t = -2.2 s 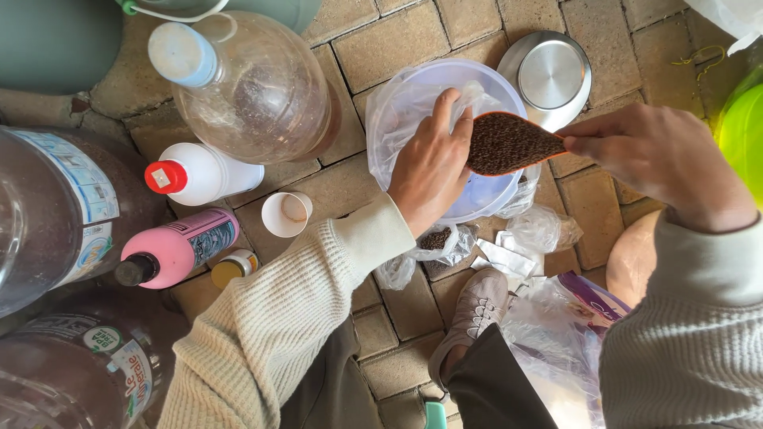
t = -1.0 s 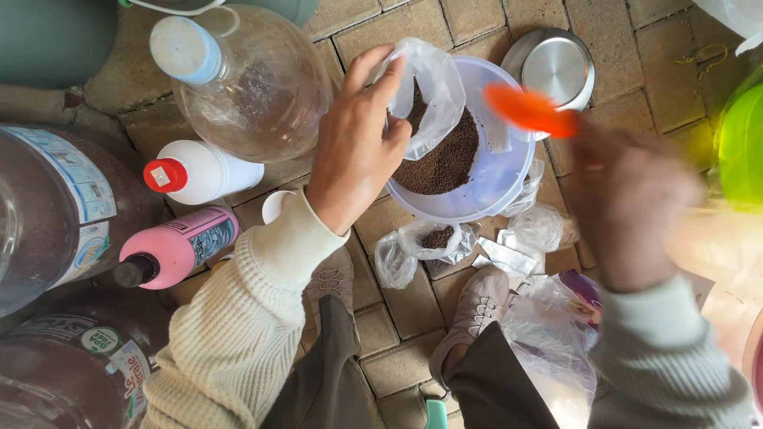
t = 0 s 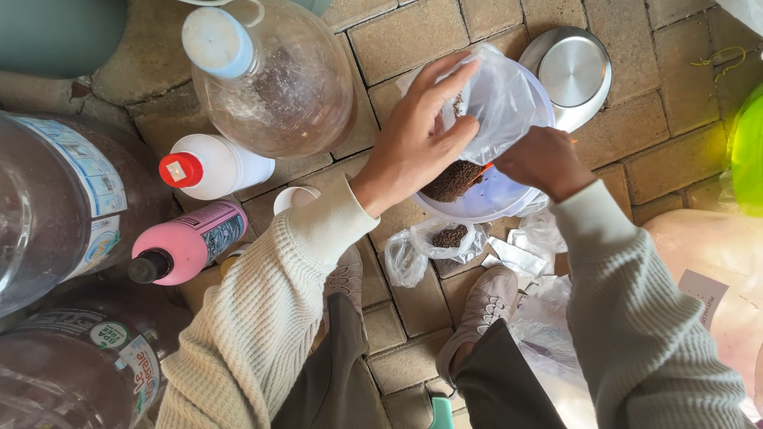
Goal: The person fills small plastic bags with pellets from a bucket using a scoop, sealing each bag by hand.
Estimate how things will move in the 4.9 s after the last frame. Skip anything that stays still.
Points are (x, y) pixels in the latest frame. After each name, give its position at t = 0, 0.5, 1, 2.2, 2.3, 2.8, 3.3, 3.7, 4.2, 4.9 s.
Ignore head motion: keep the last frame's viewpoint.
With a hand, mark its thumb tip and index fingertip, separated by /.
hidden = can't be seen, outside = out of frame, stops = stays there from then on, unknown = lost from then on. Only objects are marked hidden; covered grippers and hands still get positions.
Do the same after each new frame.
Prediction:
orange plastic scoop: (459, 179) (502, 184) (501, 137) (489, 71) (489, 72) (466, 92) (504, 116) (529, 169) (651, 124) (505, 105)
small clear plastic bag: (489, 107) (480, 109) (463, 135) (456, 141) (454, 144) (414, 182) (321, 254) (329, 226) (352, 214) (352, 214)
small clear plastic bag: (542, 229) (542, 229) (542, 229) (542, 229) (542, 229) (542, 229) (542, 229) (499, 212) (549, 177) (484, 184)
left hand: (472, 124)/(476, 61) (451, 136)/(458, 69) (459, 176)/(454, 106) (416, 162)/(427, 107) (423, 150)/(420, 103) (340, 199)/(354, 184) (300, 262)/(311, 253) (309, 240)/(313, 235) (414, 221)/(398, 195) (427, 159)/(437, 162)
right hand: (499, 165)/(509, 161) (560, 180)/(537, 175) (551, 134)/(544, 136) (478, 148)/(479, 146) (479, 149)/(480, 149) (511, 118)/(515, 93) (523, 156)/(529, 155) (500, 210)/(527, 205) (580, 173)/(590, 183) (493, 177)/(510, 158)

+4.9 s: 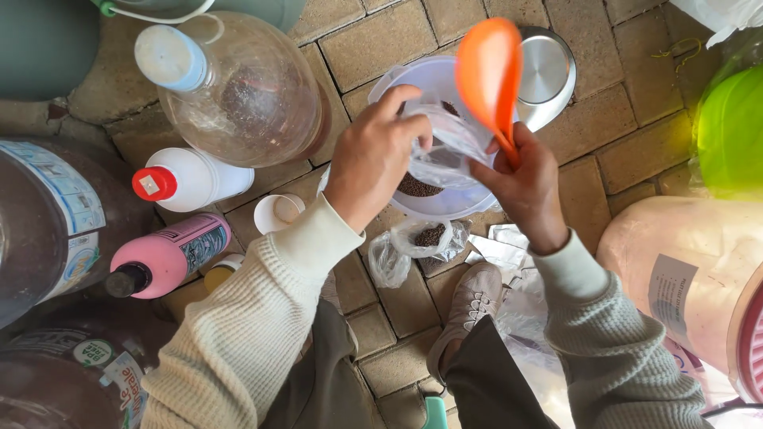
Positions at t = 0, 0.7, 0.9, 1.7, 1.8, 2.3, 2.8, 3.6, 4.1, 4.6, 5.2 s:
orange plastic scoop: (492, 81) (412, 144) (452, 155) (464, 167) (471, 172) (487, 144) (448, 121) (487, 125) (448, 169) (484, 172) (454, 130)
small clear plastic bag: (444, 145) (426, 104) (428, 104) (458, 71) (464, 86) (461, 118) (426, 124) (444, 113) (444, 104) (445, 112) (444, 134)
left hand: (411, 136)/(420, 138) (412, 94)/(397, 83) (420, 90)/(403, 76) (420, 72)/(436, 40) (441, 82)/(442, 53) (422, 151)/(439, 103) (431, 152)/(423, 102) (423, 129)/(421, 66) (426, 122)/(421, 60) (425, 126)/(436, 68) (436, 164)/(431, 111)
right hand: (480, 156)/(497, 137) (460, 122)/(453, 104) (471, 120)/(472, 104) (508, 158)/(499, 154) (519, 163)/(509, 157) (543, 136)/(533, 136) (480, 128)/(487, 131) (462, 124)/(463, 109) (473, 151)/(468, 150) (532, 154)/(518, 149) (492, 133)/(496, 148)

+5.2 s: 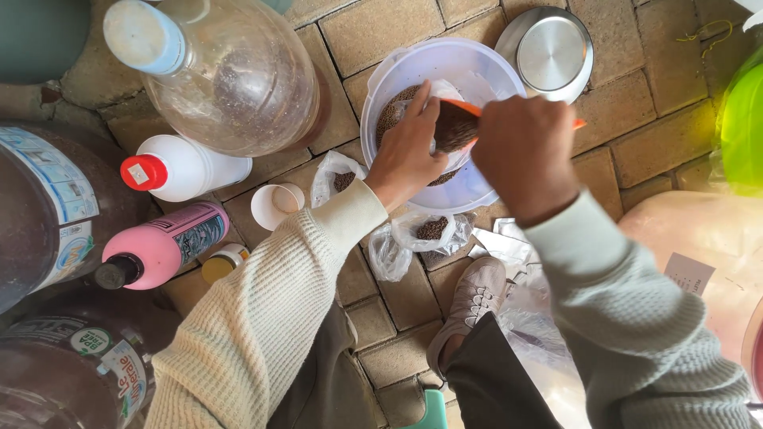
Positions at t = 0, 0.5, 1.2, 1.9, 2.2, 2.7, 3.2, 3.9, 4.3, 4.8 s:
orange plastic scoop: (458, 122) (489, 98) (486, 90) (477, 85) (462, 100) (442, 136) (452, 119) (452, 119) (448, 128) (444, 135)
small clear plastic bag: (447, 123) (435, 114) (431, 175) (340, 252) (314, 242) (319, 254) stops
small clear plastic bag: (389, 254) (389, 254) (389, 254) (389, 254) (389, 254) (396, 231) (436, 261) (451, 164) (454, 156) (417, 87)
left hand: (440, 157)/(435, 102) (436, 128)/(415, 67) (388, 189)/(396, 118) (333, 267)/(340, 237) (313, 245)/(308, 227) (406, 235)/(377, 215) (405, 273)/(396, 274) (415, 158)/(408, 130) (417, 137)/(427, 120) (385, 69)/(367, 53)
right hand: (498, 125)/(502, 140) (525, 125)/(526, 103) (519, 114)/(518, 94) (509, 117)/(513, 83) (496, 118)/(490, 92) (479, 137)/(452, 123) (478, 240)/(476, 198) (470, 156)/(508, 115) (464, 156)/(488, 112) (465, 110)/(464, 95)

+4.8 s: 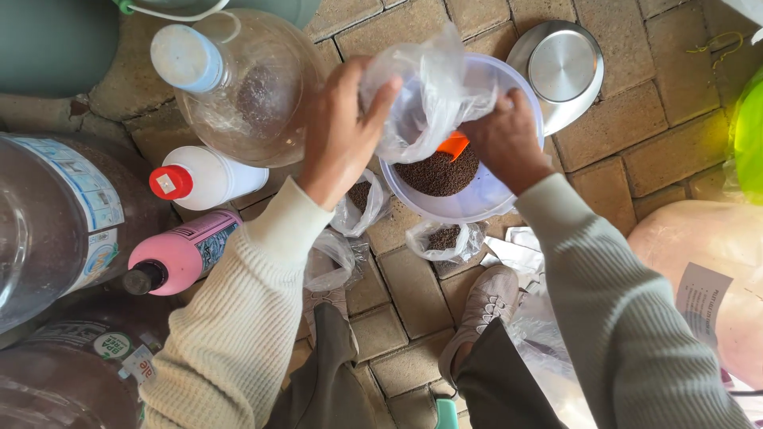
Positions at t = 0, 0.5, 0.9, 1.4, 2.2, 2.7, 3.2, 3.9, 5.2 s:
orange plastic scoop: (453, 144) (476, 133) (442, 180) (439, 167) (462, 141) (545, 113) (414, 166) (436, 175) (521, 157)
small clear plastic bag: (429, 98) (442, 93) (458, 99) (425, 92) (446, 142) (433, 116) (416, 110) (445, 120) (444, 136)
left hand: (397, 81)/(381, 66) (418, 83)/(411, 70) (427, 91)/(411, 79) (388, 80)/(376, 69) (438, 160)/(429, 122) (392, 133)/(408, 99) (377, 123)/(397, 91) (405, 133)/(428, 92) (419, 154)/(432, 109)
right hand: (474, 120)/(473, 106) (465, 125)/(473, 116) (459, 169)/(467, 169) (476, 167)/(470, 163) (494, 152)/(490, 131) (596, 135)/(586, 121) (444, 158)/(445, 146) (459, 170)/(459, 161) (589, 158)/(556, 144)

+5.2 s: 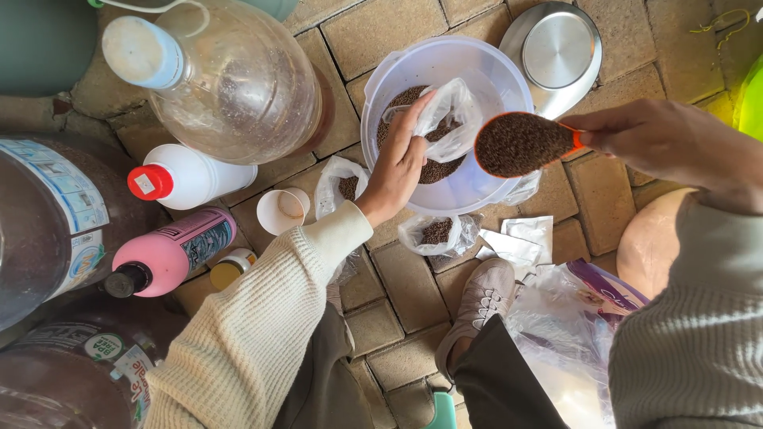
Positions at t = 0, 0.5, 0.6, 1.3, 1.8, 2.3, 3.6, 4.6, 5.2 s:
orange plastic scoop: (527, 143) (471, 142) (465, 142) (504, 105) (496, 64) (513, 54) (474, 172) (470, 157) (457, 131)
small clear plastic bag: (446, 122) (435, 142) (436, 143) (437, 122) (441, 140) (462, 128) (487, 125) (450, 123) (447, 135)
left hand: (420, 141)/(434, 94) (433, 149)/(455, 110) (435, 149)/(458, 110) (406, 135)/(410, 85) (412, 157)/(412, 112) (430, 121)/(426, 98) (467, 111)/(464, 97) (430, 108)/(432, 95) (435, 123)/(431, 113)
right hand: (599, 143)/(564, 129) (512, 133)/(496, 130) (497, 135)/(496, 137) (540, 135)/(541, 106) (465, 137)/(472, 134) (507, 117)/(516, 104) (466, 159)/(464, 124) (516, 163)/(508, 155) (489, 136)/(500, 149)

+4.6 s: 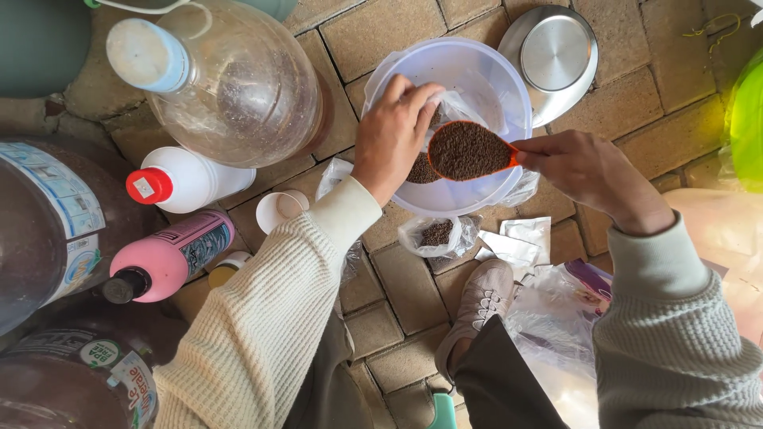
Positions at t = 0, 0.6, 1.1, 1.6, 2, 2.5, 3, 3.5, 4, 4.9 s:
orange plastic scoop: (472, 151) (459, 124) (486, 98) (450, 62) (487, 49) (481, 69) (422, 110) (473, 108) (447, 131) (507, 127)
small clear plastic bag: (336, 179) (336, 179) (336, 179) (336, 179) (336, 179) (336, 179) (336, 179) (336, 179) (336, 179) (353, 252)
small clear plastic bag: (453, 117) (451, 131) (430, 111) (423, 140) (439, 146) (453, 305) (390, 288) (406, 294) (404, 300) (404, 300)
left hand: (432, 101)/(435, 88) (438, 117)/(433, 106) (407, 97)/(414, 86) (406, 128)/(406, 99) (401, 145)/(409, 128) (399, 301)/(432, 298) (382, 267)/(389, 255) (402, 305)/(416, 262) (371, 177)/(341, 148) (301, 210)/(321, 174)
right hand: (519, 158)/(511, 150) (493, 130)/(503, 143) (532, 115)/(533, 92) (456, 125)/(467, 127) (492, 116)/(498, 101) (520, 108)/(519, 105) (463, 108)/(449, 92) (505, 117)/(518, 109) (471, 136)/(473, 140) (575, 137)/(566, 124)

